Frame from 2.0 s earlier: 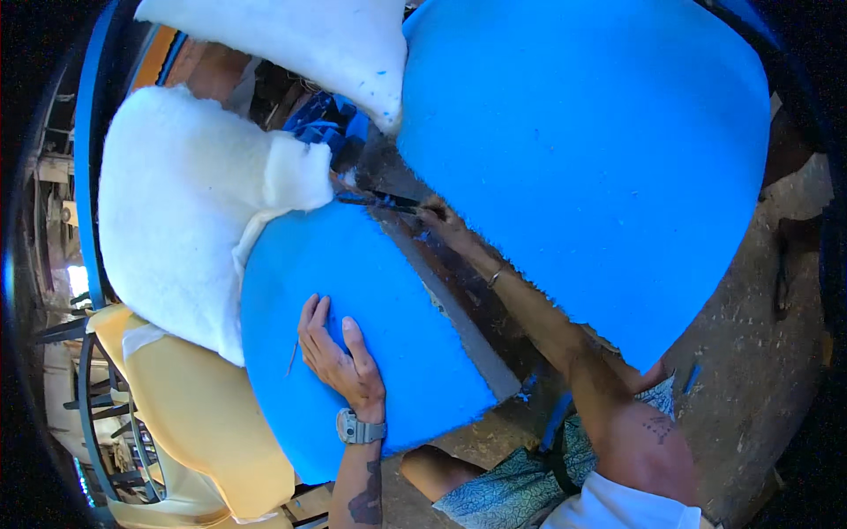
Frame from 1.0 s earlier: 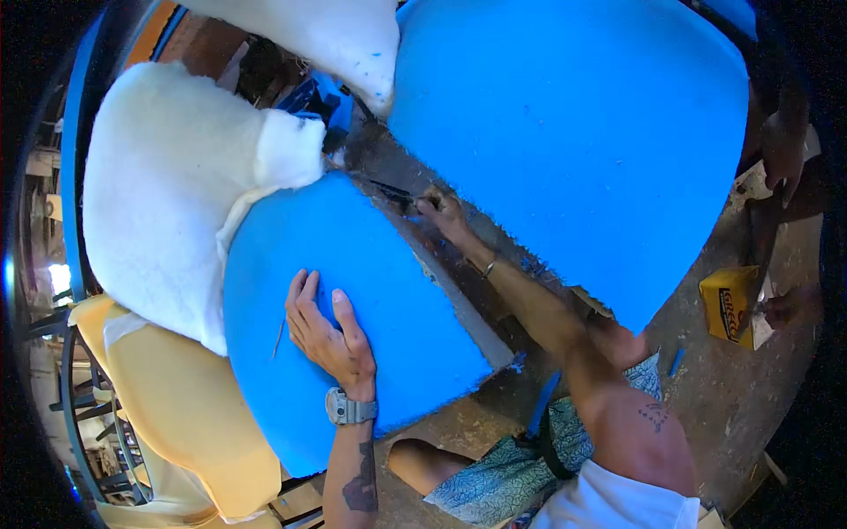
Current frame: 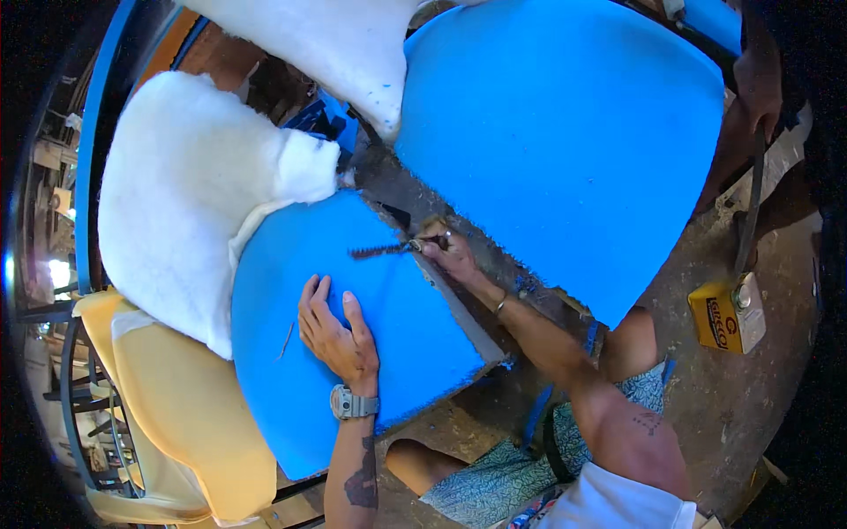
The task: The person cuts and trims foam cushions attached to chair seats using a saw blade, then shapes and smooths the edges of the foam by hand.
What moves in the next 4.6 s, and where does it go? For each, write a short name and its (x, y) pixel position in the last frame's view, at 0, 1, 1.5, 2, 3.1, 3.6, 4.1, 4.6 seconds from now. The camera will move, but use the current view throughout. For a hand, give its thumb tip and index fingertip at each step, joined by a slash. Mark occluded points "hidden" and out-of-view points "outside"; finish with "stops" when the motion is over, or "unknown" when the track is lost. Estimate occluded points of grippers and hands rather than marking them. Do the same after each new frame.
saw blade with pale handle: (396, 247) (420, 228) (374, 248) (321, 279) (310, 262) (420, 254) (488, 263) (524, 319)
left hand: (349, 296)/(329, 280) (351, 296)/(330, 280) (312, 301)/(284, 287) (318, 289)/(295, 272) (306, 306)/(289, 284) (307, 321)/(304, 300) (301, 327)/(298, 307) (300, 327)/(296, 307)
right hand: (422, 244)/(424, 244) (426, 231)/(426, 233) (322, 253)/(322, 245) (594, 303)/(605, 253) (347, 238)/(362, 210) (510, 279)/(503, 269) (504, 259)/(496, 244) (553, 334)/(539, 318)

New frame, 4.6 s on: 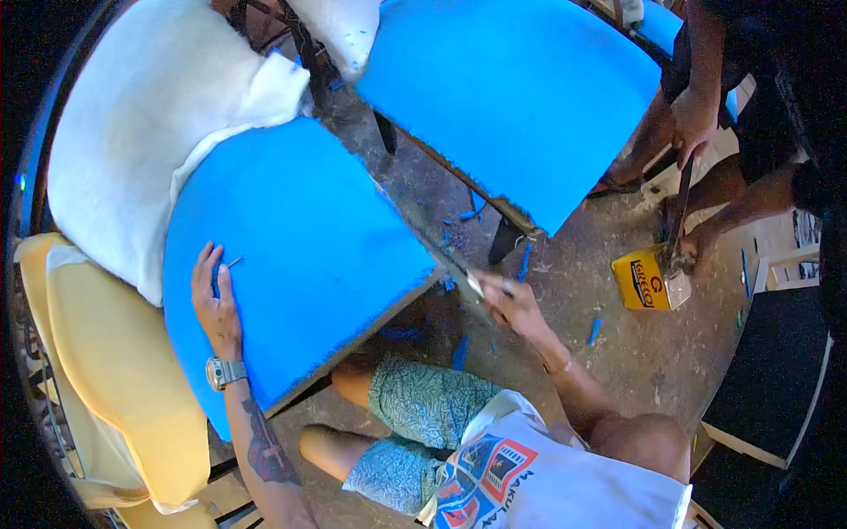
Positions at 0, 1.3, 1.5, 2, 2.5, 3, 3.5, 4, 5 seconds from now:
saw blade with pale handle: (447, 258) (429, 288) (419, 293) (373, 339) (372, 347) (371, 351) (370, 343) (349, 359) (322, 384)
small thin stick: (233, 263) (223, 260) (244, 260) (249, 255) (257, 243) (260, 235) (253, 240) stops
left hand: (224, 266)/(222, 246) (237, 253)/(231, 250) (254, 248)/(248, 245) (258, 241)/(255, 239) (262, 229)/(258, 225) (262, 221)/(258, 216) unknown
right hand: (477, 278)/(462, 265) (434, 312)/(434, 301) (434, 303)/(440, 287) (377, 359)/(399, 327) (374, 350)/(398, 319) (370, 348)/(399, 315) (362, 353)/(383, 321) (345, 372)/(366, 343) (324, 398)/(337, 369)

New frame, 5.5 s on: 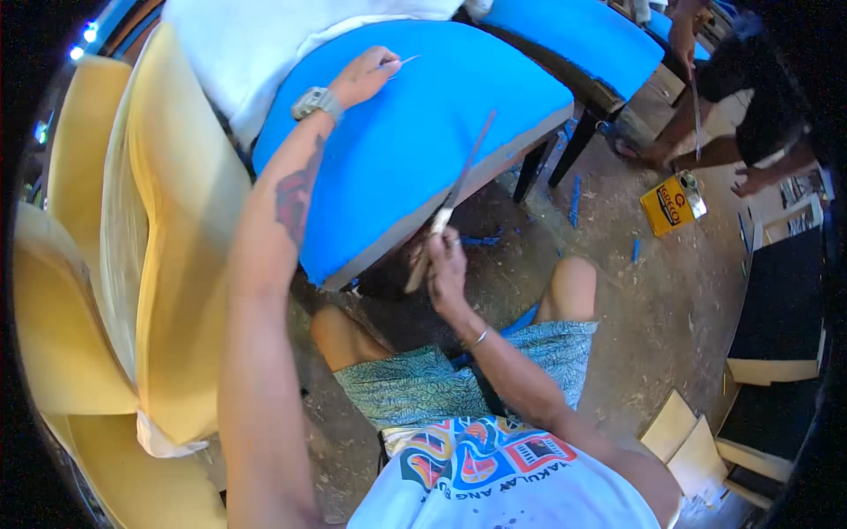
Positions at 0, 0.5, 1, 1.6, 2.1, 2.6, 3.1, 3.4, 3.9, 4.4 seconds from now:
saw blade with pale handle: (451, 200) (435, 219) (416, 236) (371, 301) (386, 280) (352, 309) (437, 306) (502, 248) (433, 309) (416, 269)
small thin stick: (408, 60) (353, 87) (356, 86) (356, 86) (354, 79) (353, 78) (329, 88) (297, 263) (317, 266) (335, 268)
left hand: (392, 67)/(389, 70) (341, 97)/(341, 98) (346, 95)/(344, 98) (346, 93)/(347, 89) (347, 90)/(352, 83) (347, 87)/(352, 79) (325, 105)/(326, 97) (310, 272)/(312, 257) (384, 256)/(388, 250) (334, 279)/(342, 273)
right hand: (432, 242)/(428, 237) (414, 256)/(411, 260) (399, 278)/(397, 278) (371, 320)/(369, 315) (363, 318)/(359, 312) (362, 335)/(357, 328) (438, 310)/(435, 306) (496, 291)/(490, 282) (445, 358)/(436, 339) (397, 312)/(388, 300)

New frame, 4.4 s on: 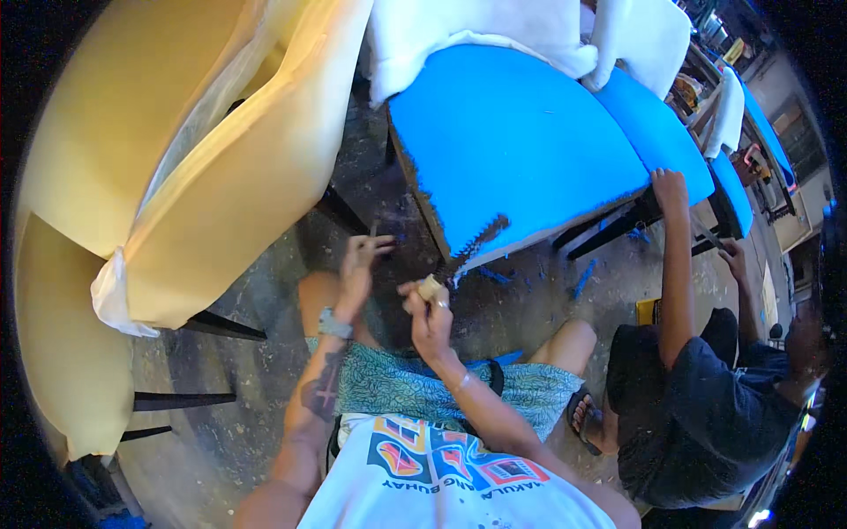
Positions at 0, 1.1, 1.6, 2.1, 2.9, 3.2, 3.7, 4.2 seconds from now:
saw blade with pale handle: (453, 267) (399, 207) (393, 223) (394, 218) (391, 201) (384, 183) (384, 175) (388, 167)
small thin stick: (373, 231) (319, 276) (324, 268) (318, 274) (317, 275) (319, 274) (326, 275) (318, 279)
left hand: (369, 240)/(376, 239) (313, 284)/(313, 286) (319, 276)/(319, 279) (316, 280)/(316, 283) stops
right hand: (416, 298)/(413, 283) (388, 218)/(390, 217) (384, 218)/(389, 218) (381, 212)/(384, 214) (381, 194)/(380, 199) (379, 181)/(380, 185) (372, 182)/(376, 184) (377, 169)/(381, 171)

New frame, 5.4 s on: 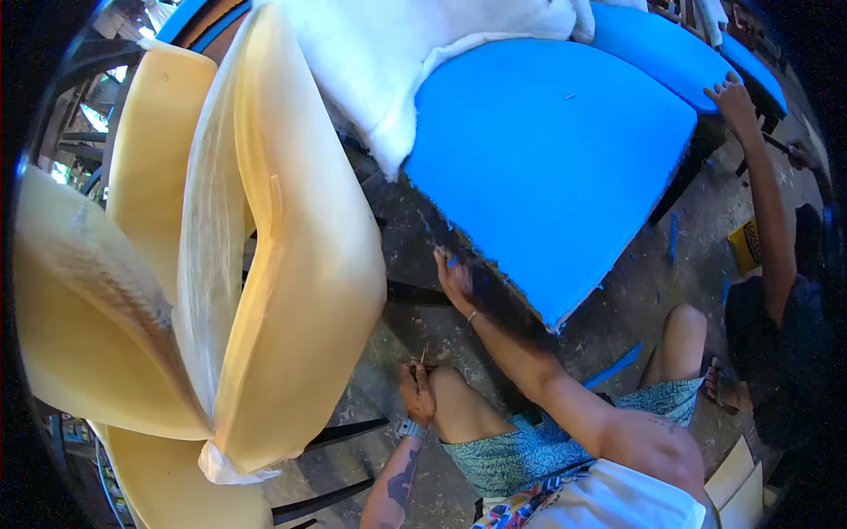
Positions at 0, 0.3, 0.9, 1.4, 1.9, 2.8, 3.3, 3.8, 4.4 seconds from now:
saw blade with pale handle: (438, 243) (434, 224) (438, 232) (433, 236) (422, 212) (448, 254) (440, 236) (436, 214) (438, 225)
right hand: (440, 249)/(443, 235) (429, 234)/(433, 217) (431, 240)/(435, 222) (432, 240)/(436, 222) (425, 227)/(429, 210) (445, 265)/(447, 251) (441, 255)/(444, 241) (440, 254)/(443, 242) (435, 237)/(437, 227)

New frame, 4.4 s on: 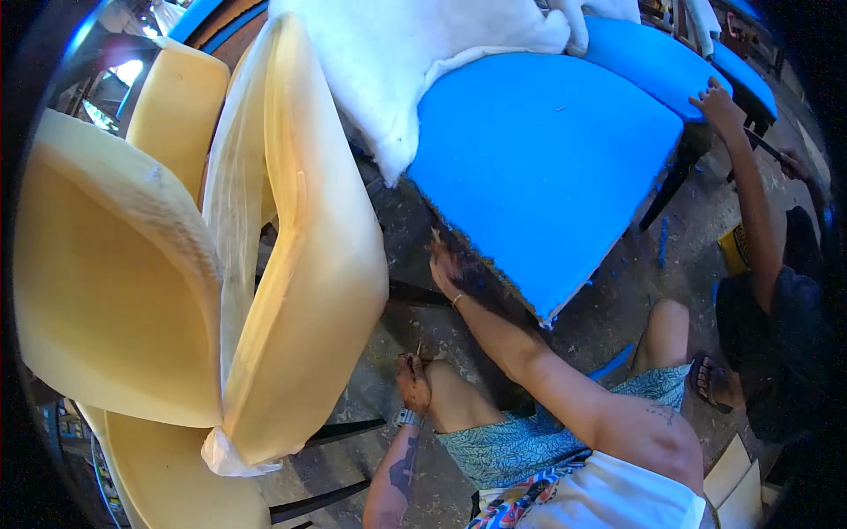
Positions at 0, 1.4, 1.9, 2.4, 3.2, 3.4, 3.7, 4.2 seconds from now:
saw blade with pale handle: (435, 230) (449, 246) (448, 245) (453, 268) (461, 281) (458, 273) (450, 260) (456, 280)
right hand: (432, 241)/(434, 232) (446, 261)/(446, 246) (442, 263)/(446, 252) (446, 274)/(446, 263) (453, 279)/(451, 279) (448, 279)/(446, 274) (444, 274)/(441, 268) (449, 283)/(446, 272)

